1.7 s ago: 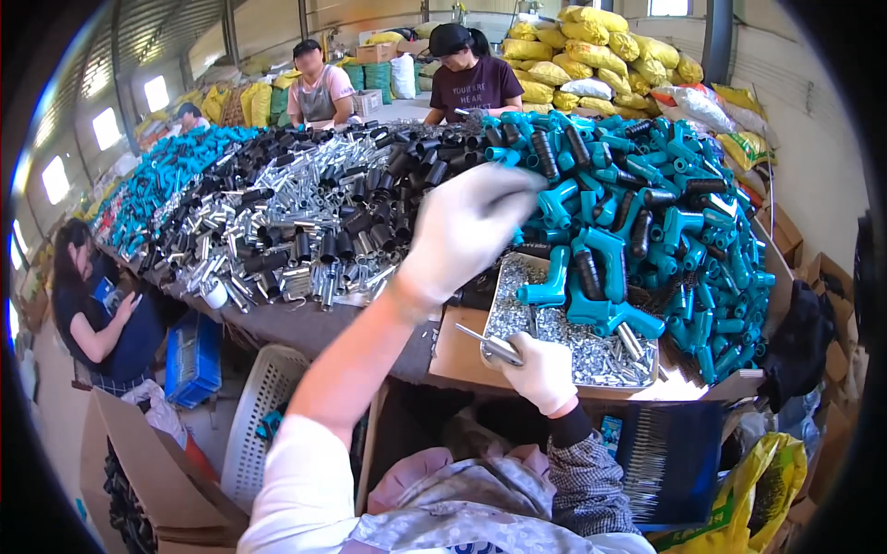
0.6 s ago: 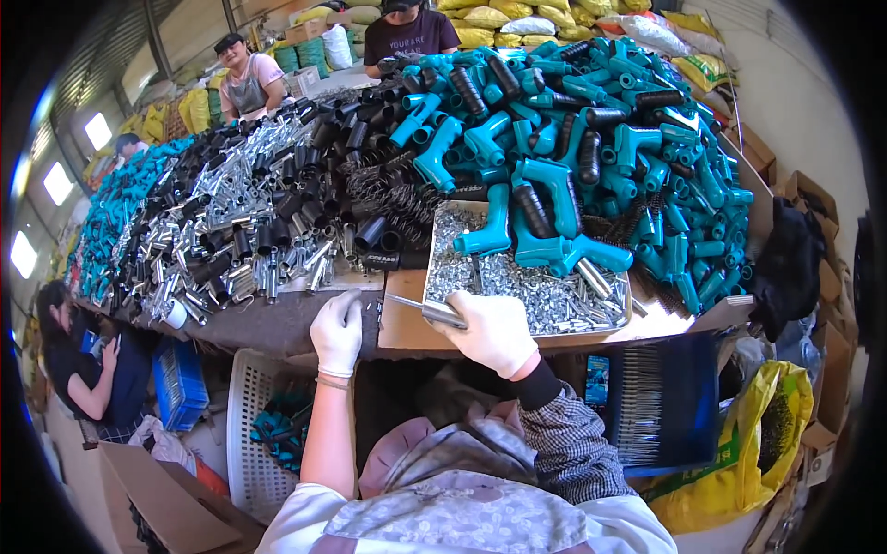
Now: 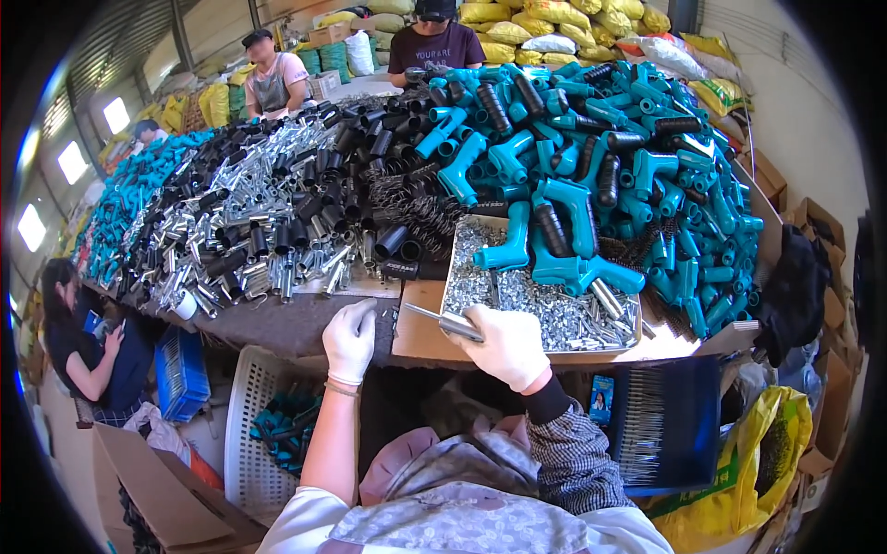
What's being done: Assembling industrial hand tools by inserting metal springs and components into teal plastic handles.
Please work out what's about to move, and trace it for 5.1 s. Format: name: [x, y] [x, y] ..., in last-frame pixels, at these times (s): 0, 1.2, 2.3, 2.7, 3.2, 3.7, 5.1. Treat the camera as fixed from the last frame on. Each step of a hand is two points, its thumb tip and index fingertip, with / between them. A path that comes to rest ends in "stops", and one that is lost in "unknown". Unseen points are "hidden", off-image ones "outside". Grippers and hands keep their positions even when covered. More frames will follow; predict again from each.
slotted metal tube assembly: [455, 325] [456, 323] [456, 325] [455, 325] [455, 325] [455, 325] [418, 367]
left hand: [369, 313]/[371, 304] [374, 313]/[374, 305] [373, 314]/[374, 305] [371, 303]/[374, 294] [714, 222]/[706, 198] [636, 296]/[641, 281] [615, 382]/[644, 372]
right hand: [454, 332]/[469, 325] [454, 335]/[472, 324] [454, 334]/[470, 325] [455, 330]/[474, 325] [464, 326]/[466, 311] [451, 337]/[465, 326] [429, 368]/[442, 351]

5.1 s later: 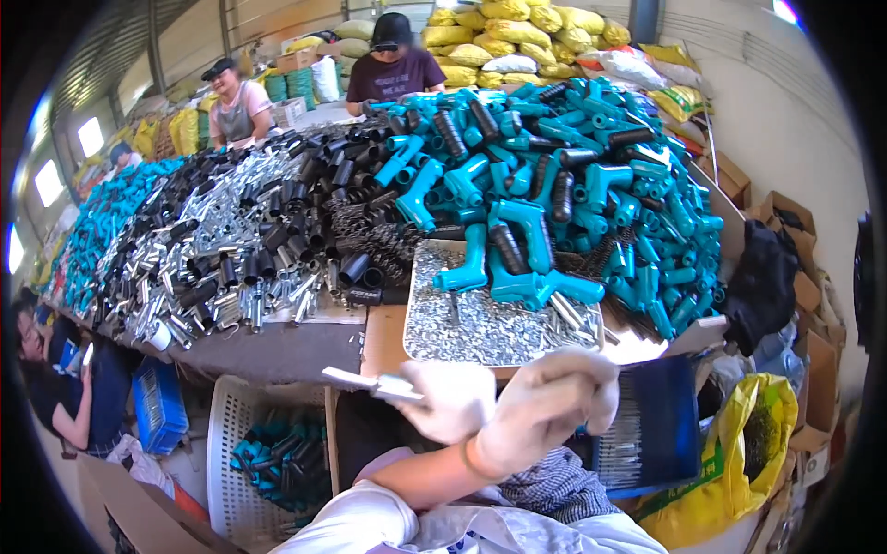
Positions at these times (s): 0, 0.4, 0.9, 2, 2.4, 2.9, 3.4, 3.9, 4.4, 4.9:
slotted metal tube assembly: [388, 388] [320, 444] [354, 434] [500, 344] [595, 248] [574, 253] [433, 394] [409, 469] [395, 457] [392, 446]
left hand: [578, 390]/[606, 378] [580, 534]/[607, 533] outside [479, 441]/[467, 387] [527, 301]/[500, 245] [531, 293]/[495, 220] [445, 427]/[446, 373] [411, 483]/[404, 464] [391, 469]/[389, 453] [383, 459]/[382, 444]
right hand: [399, 388]/[410, 371] [323, 458]/[330, 438] [337, 460]/[335, 445] [473, 372]/[450, 366] [574, 239]/[561, 261] [563, 250]/[548, 280] [440, 407]/[433, 428] [442, 475]/[441, 479] [451, 287]/[456, 289] [420, 224]/[426, 223]

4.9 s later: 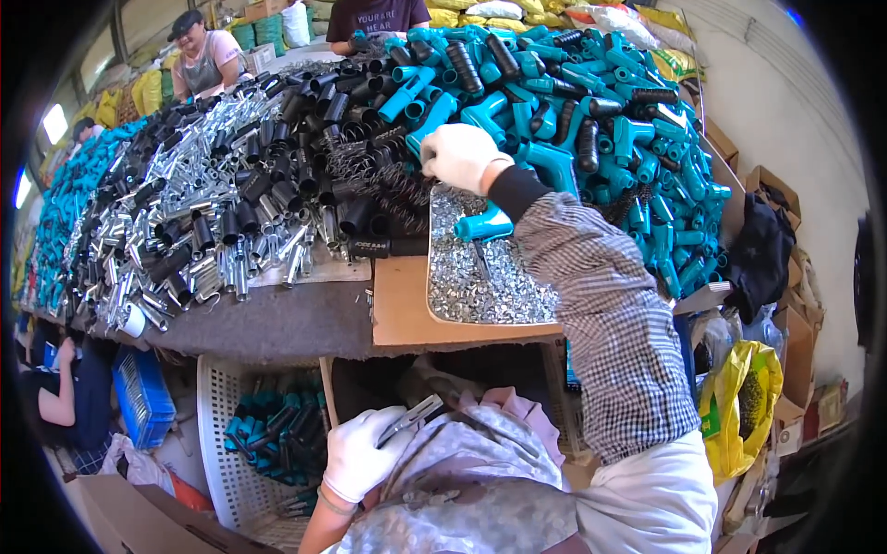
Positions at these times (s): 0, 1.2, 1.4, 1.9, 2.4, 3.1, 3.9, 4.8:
slotted metal tube assembly: [412, 418] [360, 378] [375, 381] [365, 374] [351, 364] [347, 263] [422, 402] [445, 431]
dark coil spring: hidden [424, 387] [426, 401] hidden hidden [422, 375] [468, 388] [465, 422]
dark coil spring: hidden [402, 383] [408, 391] hidden hidden [413, 289] stops
left hand: [403, 434]/[401, 418] [383, 397]/[354, 366] [389, 400]/[363, 366] [381, 400]/[367, 364] [372, 392]/[367, 362] [366, 283]/[360, 282] [418, 421]/[416, 392] [441, 442]/[443, 423]
right hand: [427, 168]/[431, 167] [462, 386]/[439, 372] [456, 402]/[429, 390] [425, 384]/[411, 383] [422, 404]/[402, 388] [445, 381]/[438, 365] [496, 381]/[476, 376] [629, 371]/[627, 367]

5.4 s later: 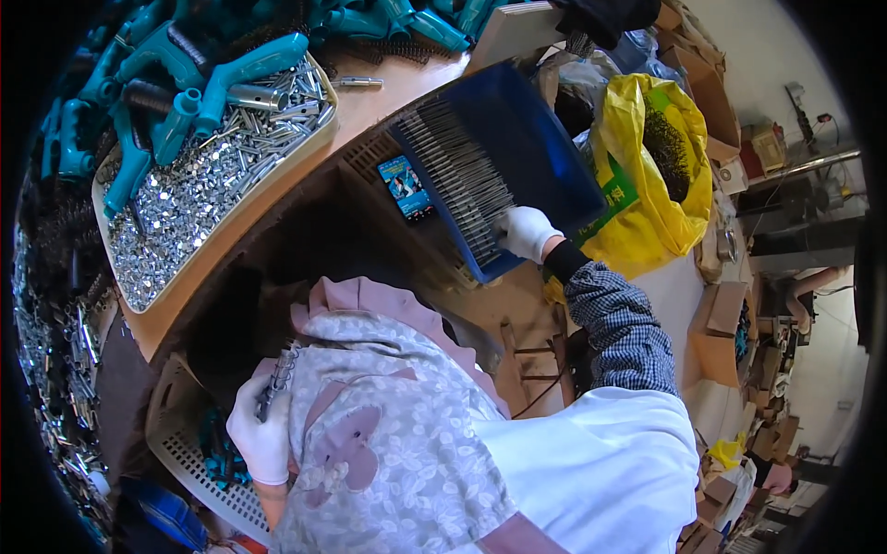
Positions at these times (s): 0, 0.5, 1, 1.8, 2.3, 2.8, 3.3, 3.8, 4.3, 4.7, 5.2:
slotted metal tube assembly: [277, 382] [282, 386] [281, 397] [280, 373] [218, 360] [199, 407] [209, 399] [218, 398] [222, 388] stops
dark coil spring: [292, 355] [295, 353] hidden hidden [205, 317] [180, 369] [193, 360] [206, 358] [209, 347] stops
steel pin with thick end: hidden hidden hidden hidden [245, 345] [245, 409] [257, 393] [259, 383] [263, 377] [266, 370] [267, 370]
left hand: [280, 395]/[265, 379] [289, 399]/[273, 383] [300, 389]/[281, 384] [299, 370]/[280, 358] [247, 386]/[216, 364] [215, 425]/[200, 408] [228, 423]/[207, 405] [234, 409]/[213, 393] [238, 400]/[218, 385] stops
right hand: [503, 238]/[500, 237] [481, 205]/[482, 202] [403, 120]/[399, 109] [443, 118]/[446, 106] [247, 341]/[245, 326] [260, 418]/[246, 397] [258, 405]/[258, 397] [264, 384]/[267, 384] [265, 376]/[266, 375] stops

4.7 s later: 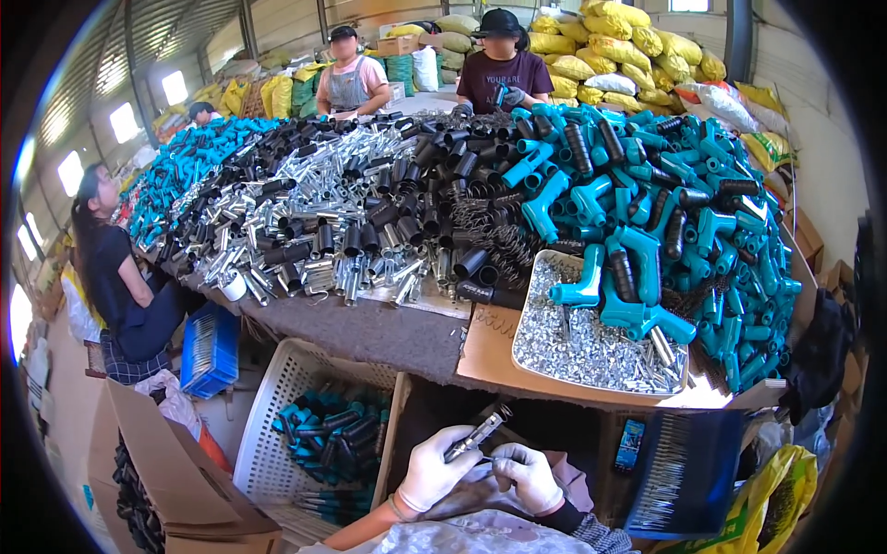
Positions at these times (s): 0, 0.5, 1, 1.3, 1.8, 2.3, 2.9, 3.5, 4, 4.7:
slotted metal tube assembly: [474, 438] [476, 439] [474, 434] [477, 438] [480, 441] [475, 441] [457, 474] [472, 484] [477, 490] [486, 481]
dark coil spring: [500, 414] [503, 415] [501, 412] [504, 415] [511, 418] [498, 420] [496, 462] [509, 478] [508, 484] [516, 471]
steel pin with thick end: [493, 460] [494, 461] [493, 458] [496, 461] [504, 469] [505, 482] [581, 453] [547, 471] [525, 480] [527, 467]
left hand: [474, 454]/[471, 433] [476, 453]/[473, 433] [477, 451]/[471, 430] [480, 456]/[474, 434] [467, 458]/[474, 432] [465, 458]/[468, 435] [457, 484]/[459, 462] [470, 494]/[469, 476] [472, 502]/[474, 482] [487, 492]/[487, 475]
right hand: [496, 464]/[490, 460] [498, 463]/[491, 461] [498, 461]/[491, 459] [500, 464]/[493, 462] [517, 474]/[510, 480] [516, 494]/[500, 486] [600, 456]/[593, 454] [546, 478]/[540, 472] [517, 489]/[525, 476] [541, 482]/[529, 470]

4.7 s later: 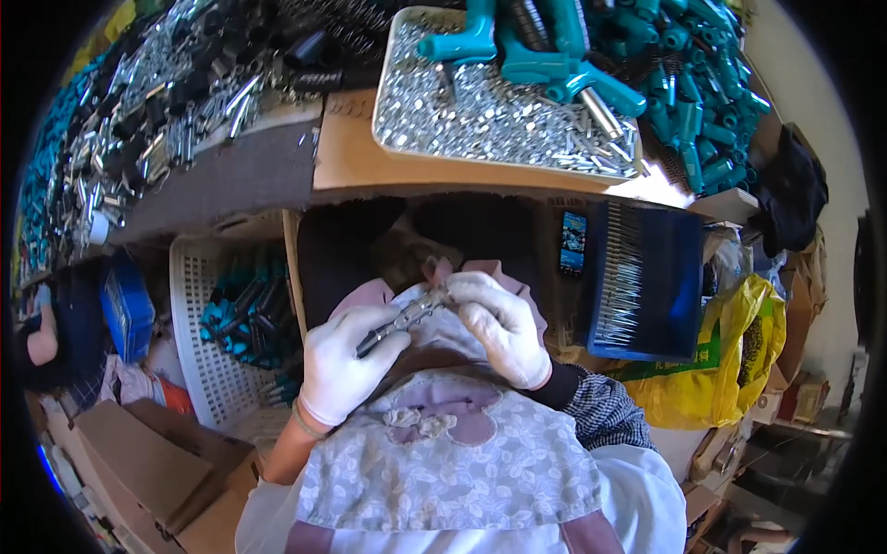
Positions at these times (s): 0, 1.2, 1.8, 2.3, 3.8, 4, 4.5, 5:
slotted metal tube assembly: [394, 327] [370, 294] [360, 283] [338, 293] [288, 147] [291, 149] [330, 270] [385, 353]
dark coil spring: [427, 303] [397, 274] [386, 261] [364, 268] [313, 141] [317, 142] [361, 265] hidden
teal plastic handle: hidden hidden outside [454, 337] [383, 247] [390, 220] [420, 262] [424, 341]
left hand: [401, 340]/[392, 318] [376, 310]/[365, 286] [366, 300]/[355, 275] [345, 312]/[332, 290] [276, 157]/[285, 141] [272, 163]/[280, 142] [325, 289]/[327, 255] [410, 368]/[415, 327]
right hand: [464, 315]/[445, 299] outside outside [447, 308]/[449, 306] [389, 261]/[385, 244] [397, 236]/[393, 221] [433, 273]/[431, 252] [436, 339]/[424, 322]

